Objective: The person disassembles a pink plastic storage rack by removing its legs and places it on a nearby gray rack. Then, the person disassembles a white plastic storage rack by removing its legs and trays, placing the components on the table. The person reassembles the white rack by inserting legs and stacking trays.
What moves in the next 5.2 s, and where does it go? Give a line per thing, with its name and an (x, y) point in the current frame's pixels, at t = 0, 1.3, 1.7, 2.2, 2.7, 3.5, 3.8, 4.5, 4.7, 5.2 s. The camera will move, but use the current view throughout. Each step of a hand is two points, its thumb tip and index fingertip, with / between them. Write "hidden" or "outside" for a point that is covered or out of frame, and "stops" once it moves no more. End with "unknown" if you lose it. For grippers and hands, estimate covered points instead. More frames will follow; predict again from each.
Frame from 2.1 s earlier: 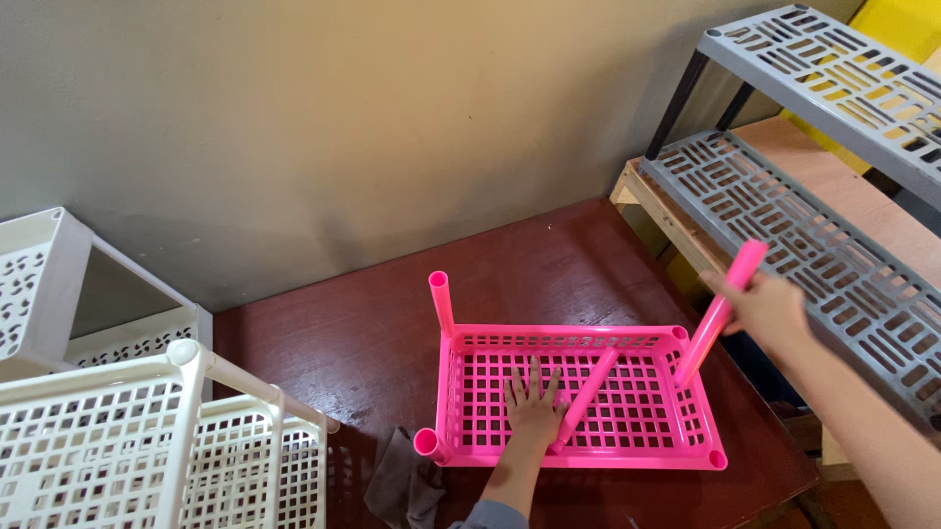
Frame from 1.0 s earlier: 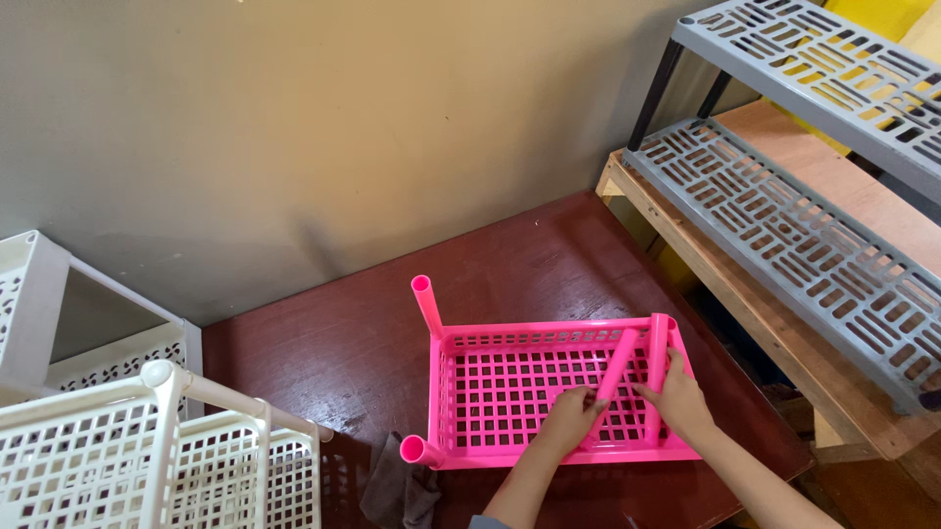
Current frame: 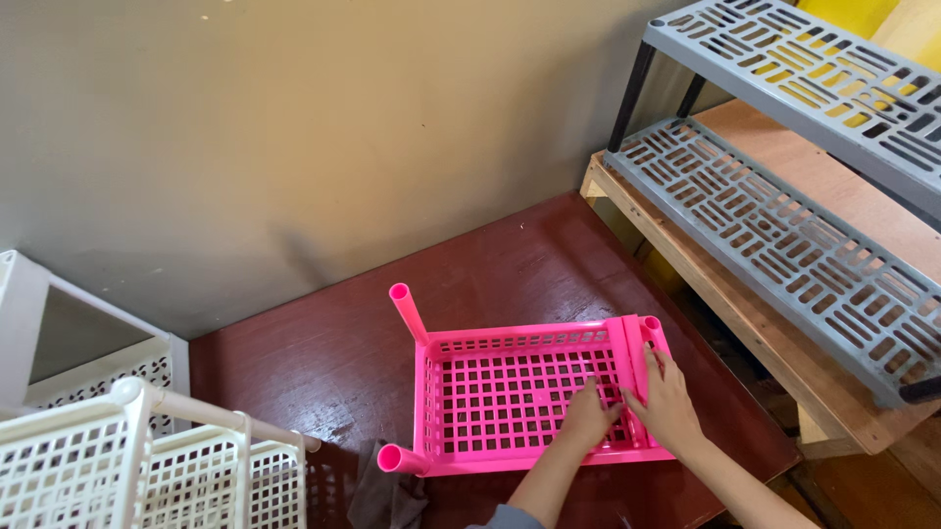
pink plastic basket tray: (541, 397) (541, 397) (559, 388) (560, 386) (560, 381) (562, 375) (558, 377) stops
pink tube leg: (403, 461) (420, 449) (411, 413) (414, 402) (415, 391) (415, 385) (412, 385) (412, 373) (422, 349) (561, 376)
left hand: (622, 408)/(603, 384) (453, 439)/(421, 457) (425, 384)/(429, 406) (416, 377)/(424, 388) (435, 371)/(433, 387) (425, 356)/(430, 376) (434, 368)/(429, 386) (437, 355)/(427, 368) (447, 316)/(434, 332) (567, 359)/(545, 342)
right hand: (624, 390)/(651, 344) (575, 467)/(567, 405) (571, 459)/(565, 399) (574, 448)/(566, 399) (579, 444)/(564, 394) (581, 443)/(567, 392) (580, 444)/(564, 393) (575, 443)/(562, 391) (573, 446)/(562, 393) (576, 420)/(593, 373)

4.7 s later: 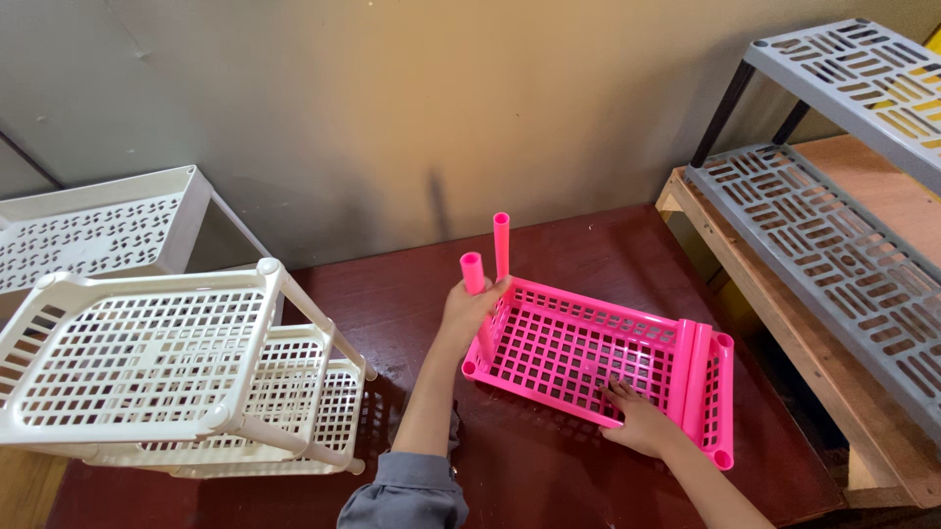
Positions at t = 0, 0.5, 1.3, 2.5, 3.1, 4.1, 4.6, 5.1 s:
pink tube leg: (479, 307) (605, 370) (663, 373) (680, 369) stops
pink tube leg: (501, 247) (501, 247) (501, 247) (497, 241) (490, 249) (496, 246) (500, 242) (502, 225)
left hand: (506, 280)/(493, 293) (612, 352)/(594, 334) (654, 385)/(655, 377) (507, 231)/(506, 242) (504, 242)/(500, 256) (510, 235)/(506, 247) (512, 224)/(509, 233) (523, 210)/(500, 204)
right hand: (602, 435)/(601, 385) (610, 407)/(636, 370) (647, 408)/(661, 370) (629, 426)/(621, 388) (639, 438)/(609, 386) (635, 440)/(609, 384) stops

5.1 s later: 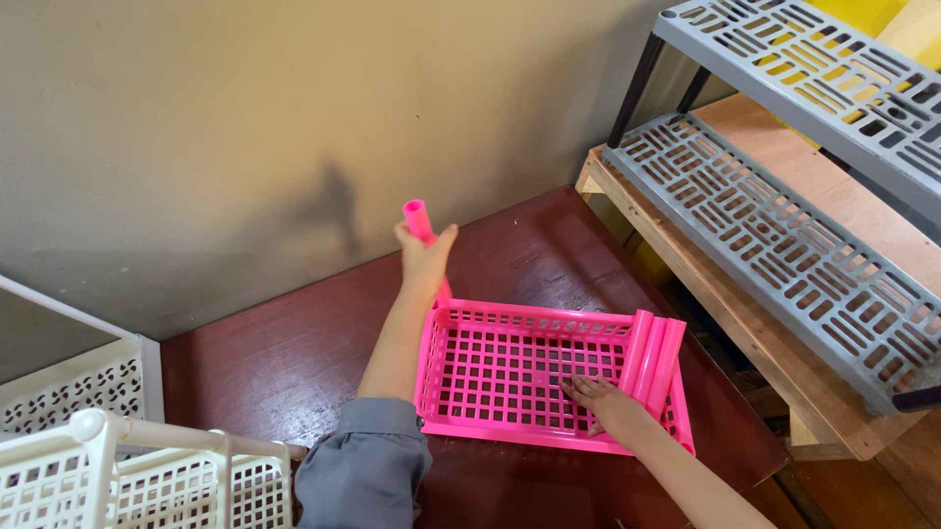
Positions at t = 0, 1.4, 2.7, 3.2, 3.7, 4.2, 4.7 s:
pink plastic basket tray: (551, 375) (563, 363) outside outside outside outside outside
pink tube leg: (428, 250) outside stops
left hand: (448, 224)/(420, 221) (432, 317)/(416, 323) (806, 412)/(809, 391) outside outside outside outside
right hand: (593, 436)/(563, 384) (682, 382)/(687, 398) outside outside unknown

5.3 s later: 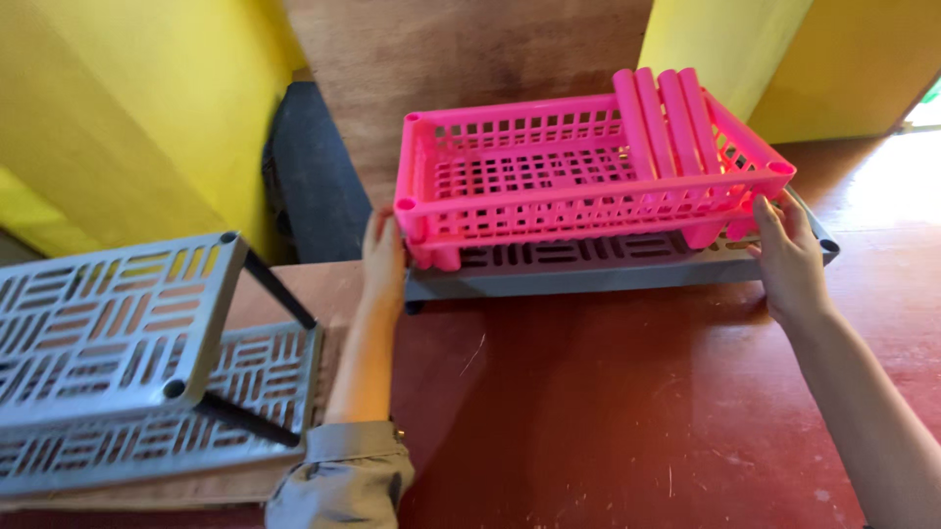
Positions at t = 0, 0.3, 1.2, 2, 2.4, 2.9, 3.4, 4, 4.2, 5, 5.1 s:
left hand: (395, 213)/(404, 203) (394, 288)/(400, 266) outside outside outside unknown
right hand: (763, 206)/(766, 187) (710, 271)/(742, 233) (399, 488)/(383, 427) outside outside outside outside outside outside outside outside

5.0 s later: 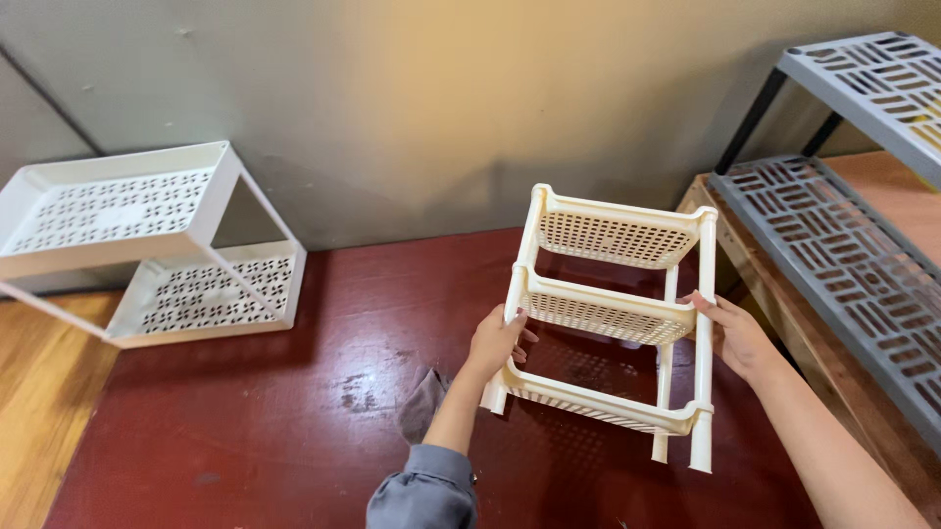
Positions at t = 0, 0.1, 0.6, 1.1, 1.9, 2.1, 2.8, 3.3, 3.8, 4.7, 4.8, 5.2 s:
cream three-tier plastic rack: (606, 316) (604, 316) (586, 311) (584, 302) (586, 302) (589, 302) (592, 302) (588, 305) (586, 306) (582, 311) (583, 308) (575, 311)
short cream plastic foot: (701, 445) (704, 438) (698, 393) (694, 367) (696, 364) (698, 366) (705, 395) (729, 379) (661, 376) hidden hidden hidden
short cream plastic foot: (498, 397) (502, 401) (503, 397) hidden hidden hidden hidden hidden hidden (520, 387) stops
left hand: (524, 315)/(525, 313) (525, 317)/(523, 321) (517, 315)/(514, 323) (521, 312)/(513, 310) (521, 314)/(512, 314) (522, 314)/(512, 314) (523, 312)/(511, 312) (523, 312)/(513, 313) (524, 346)/(505, 364) (512, 362)/(531, 390) (518, 365)/(536, 394) (512, 370)/(531, 390)
right hand: (698, 294)/(681, 301) (696, 293)/(679, 293) (704, 313)/(697, 319) (702, 326)/(709, 336) (707, 329)/(735, 319) (716, 329)/(694, 349) (724, 365)/(716, 373) (744, 378)/(739, 357) (631, 381)/(643, 347) (634, 379)/(646, 362) (637, 382)/(652, 361) (643, 385)/(650, 358)

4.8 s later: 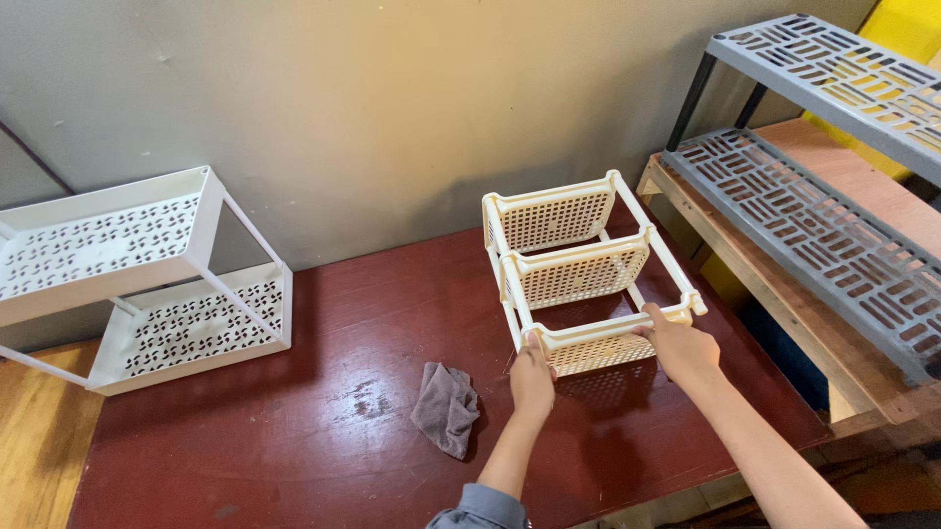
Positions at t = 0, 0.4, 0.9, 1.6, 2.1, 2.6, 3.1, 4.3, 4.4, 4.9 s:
short cream plastic foot: hidden hidden hidden hidden hidden hidden hidden (588, 363) (565, 357) (451, 339)
short cream plastic foot: (537, 353) (533, 354) (539, 355) (536, 361) (540, 363) (553, 406) (573, 400) (578, 377) (555, 373) (444, 353)
left hand: (533, 335)/(551, 361) (529, 339)/(548, 355) (537, 348)/(546, 369) (518, 340)/(545, 364) (532, 347)/(552, 368) (536, 383)/(561, 405) (571, 386)/(584, 385) (599, 377)/(586, 362) (578, 373)/(557, 353) (456, 342)/(444, 337)
right hand: (640, 329)/(648, 312) (644, 332)/(645, 310) (641, 331)/(644, 313) (642, 331)/(643, 312) (643, 332)/(643, 317) (639, 326)/(645, 310) (636, 338)/(655, 303) (603, 343)/(581, 345) (592, 338)/(572, 338) (534, 331)/(562, 346)

